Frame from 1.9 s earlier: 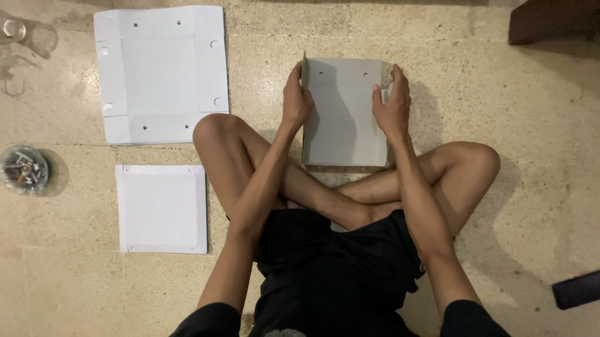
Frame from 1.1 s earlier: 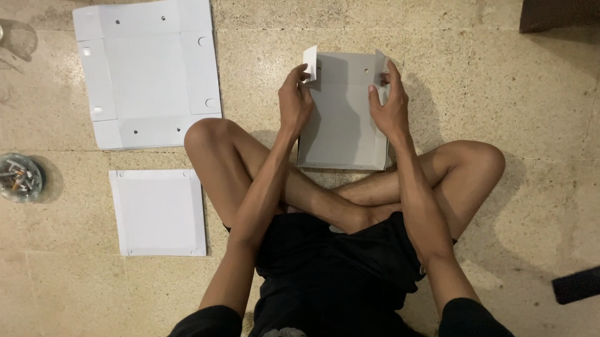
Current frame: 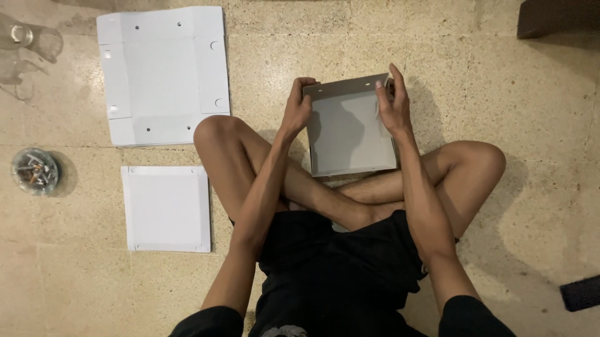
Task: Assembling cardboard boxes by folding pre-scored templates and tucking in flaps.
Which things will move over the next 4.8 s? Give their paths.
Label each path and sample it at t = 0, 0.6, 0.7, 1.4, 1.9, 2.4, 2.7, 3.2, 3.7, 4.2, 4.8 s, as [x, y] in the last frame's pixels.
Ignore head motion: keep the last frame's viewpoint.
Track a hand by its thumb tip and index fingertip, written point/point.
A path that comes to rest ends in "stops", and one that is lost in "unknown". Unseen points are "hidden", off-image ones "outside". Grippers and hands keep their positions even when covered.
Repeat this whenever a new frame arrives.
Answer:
left hand: [308, 100]/[315, 81] [310, 111]/[316, 86] [314, 108]/[320, 85] [314, 108]/[321, 91] [311, 108]/[317, 89] [340, 101]/[345, 94] [386, 109]/[384, 104] [388, 107]/[387, 98] [380, 105]/[386, 96] [384, 109]/[387, 99] [385, 111]/[387, 96]
right hand: [379, 80]/[392, 61] [386, 111]/[380, 82] [386, 111]/[382, 82] [389, 114]/[380, 92] [389, 115]/[379, 90] [385, 114]/[377, 93] [395, 85]/[377, 91] [393, 85]/[387, 80] [400, 99]/[394, 107] stops

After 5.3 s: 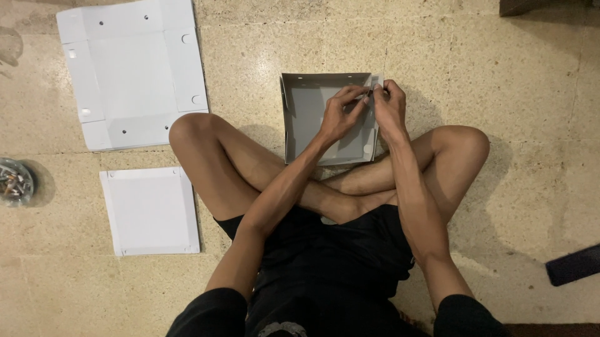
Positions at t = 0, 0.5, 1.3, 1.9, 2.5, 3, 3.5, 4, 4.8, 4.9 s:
grey and white cardboard box: [328, 118] [328, 116] [328, 115] [330, 114] [331, 93] [327, 113] [327, 103] [327, 103] stops
left hand: [367, 100]/[369, 86] [366, 100]/[370, 77] [358, 108]/[364, 82] [362, 105]/[363, 88] [345, 137]/[358, 133] [286, 131]/[292, 127] [286, 70]/[284, 74] [282, 74]/[283, 74] [281, 131]/[276, 135] [279, 133]/[275, 137]
right hand: [382, 84]/[374, 92] [374, 81]/[367, 85] [366, 81]/[369, 92] [366, 81]/[374, 84] [370, 120]/[387, 110] [372, 123]/[393, 107] [364, 121]/[364, 124] [366, 120]/[366, 119] [367, 117]/[366, 132] [367, 117]/[366, 134]

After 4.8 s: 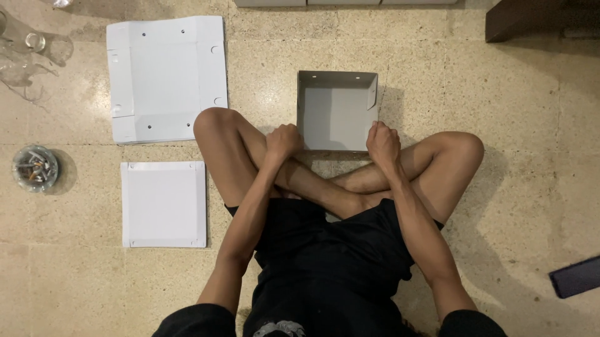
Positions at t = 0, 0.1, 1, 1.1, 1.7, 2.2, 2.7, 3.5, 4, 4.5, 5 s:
grey and white cardboard box: [337, 113] [336, 114] [336, 112] [336, 111] [335, 108] [330, 106] [321, 101] stops
left hand: [296, 137]/[291, 141] [294, 138]/[290, 142] [293, 135]/[291, 139] [292, 136]/[291, 140] [356, 145]/[353, 127] [359, 145]/[361, 141] [346, 142]/[353, 134] [351, 138]/[354, 132] [351, 139]/[355, 130] [351, 139]/[355, 128] [350, 141]/[347, 130]
right hand: [374, 122]/[373, 137] [375, 121]/[374, 138] [376, 119]/[372, 136] [375, 119]/[372, 136] [375, 115]/[371, 131] [372, 114]/[365, 126] [364, 123]/[363, 133] [363, 125]/[363, 137] [362, 127]/[363, 137] [361, 129]/[361, 141] [353, 131]/[357, 139]

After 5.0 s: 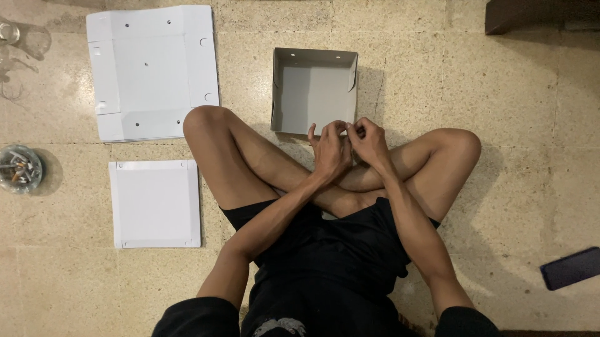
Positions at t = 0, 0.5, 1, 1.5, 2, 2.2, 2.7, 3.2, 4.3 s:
grey and white cardboard box: [314, 92] [332, 96] [334, 103] [334, 106] [335, 106] [335, 106] [336, 103] [338, 100] [340, 98]
left hand: [346, 136]/[343, 125] [289, 131]/[284, 132] [289, 128]/[287, 138] [290, 130]/[287, 139] [291, 132]/[287, 138] [291, 130]/[288, 138] [300, 72]/[297, 78] stops
right hand: [349, 125]/[354, 134] [366, 131]/[375, 142] [369, 137]/[380, 141] [371, 135]/[381, 140] [371, 134]/[381, 144] [373, 134]/[382, 146] [370, 74]/[381, 73] [374, 70]/[373, 77] [380, 65]/[375, 75]

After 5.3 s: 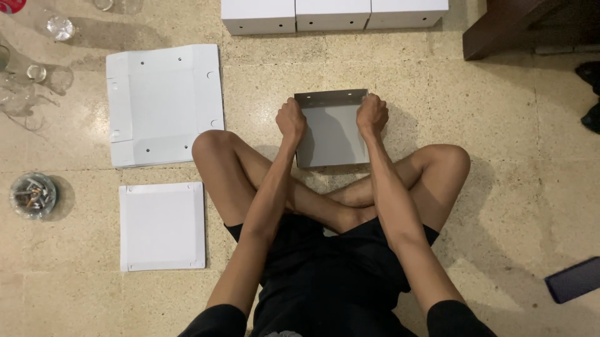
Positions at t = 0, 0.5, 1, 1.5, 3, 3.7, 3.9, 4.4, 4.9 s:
left hand: [294, 112]/[295, 110] [299, 133]/[289, 114] [310, 170]/[313, 168] [309, 167]/[313, 167] [306, 162]/[308, 159] [301, 158]/[305, 160] [300, 157]/[306, 160] [313, 152]/[288, 130] [304, 141]/[294, 135]
right hand: [367, 100]/[364, 106] [374, 136]/[392, 118] [367, 166]/[361, 150] [356, 162]/[353, 163] [354, 164]/[350, 162] [355, 161]/[353, 164] [354, 160]/[353, 163] [332, 172]/[332, 160] [373, 143]/[373, 148]

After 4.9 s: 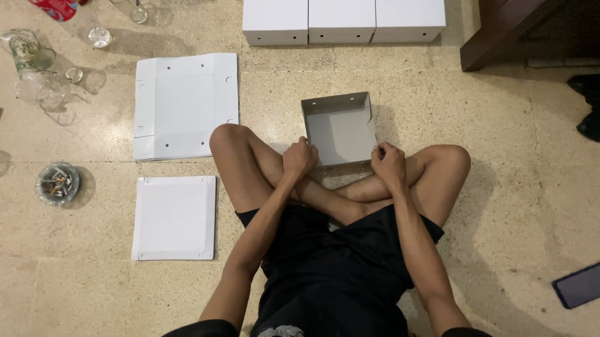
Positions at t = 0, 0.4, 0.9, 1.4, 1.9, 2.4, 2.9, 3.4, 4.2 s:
left hand: [313, 149]/[304, 144] [307, 162]/[300, 162] [304, 153]/[301, 158] [305, 154]/[303, 160] [304, 156]/[301, 162] [315, 149]/[300, 153] [307, 109]/[307, 115] [305, 111]/[307, 112] [306, 114]/[307, 115]
right hand: [376, 146]/[376, 152] [374, 157]/[380, 167] [375, 161]/[383, 166] [374, 162]/[384, 163] [372, 160]/[380, 168] [367, 156]/[381, 158] [368, 104]/[367, 115] stops

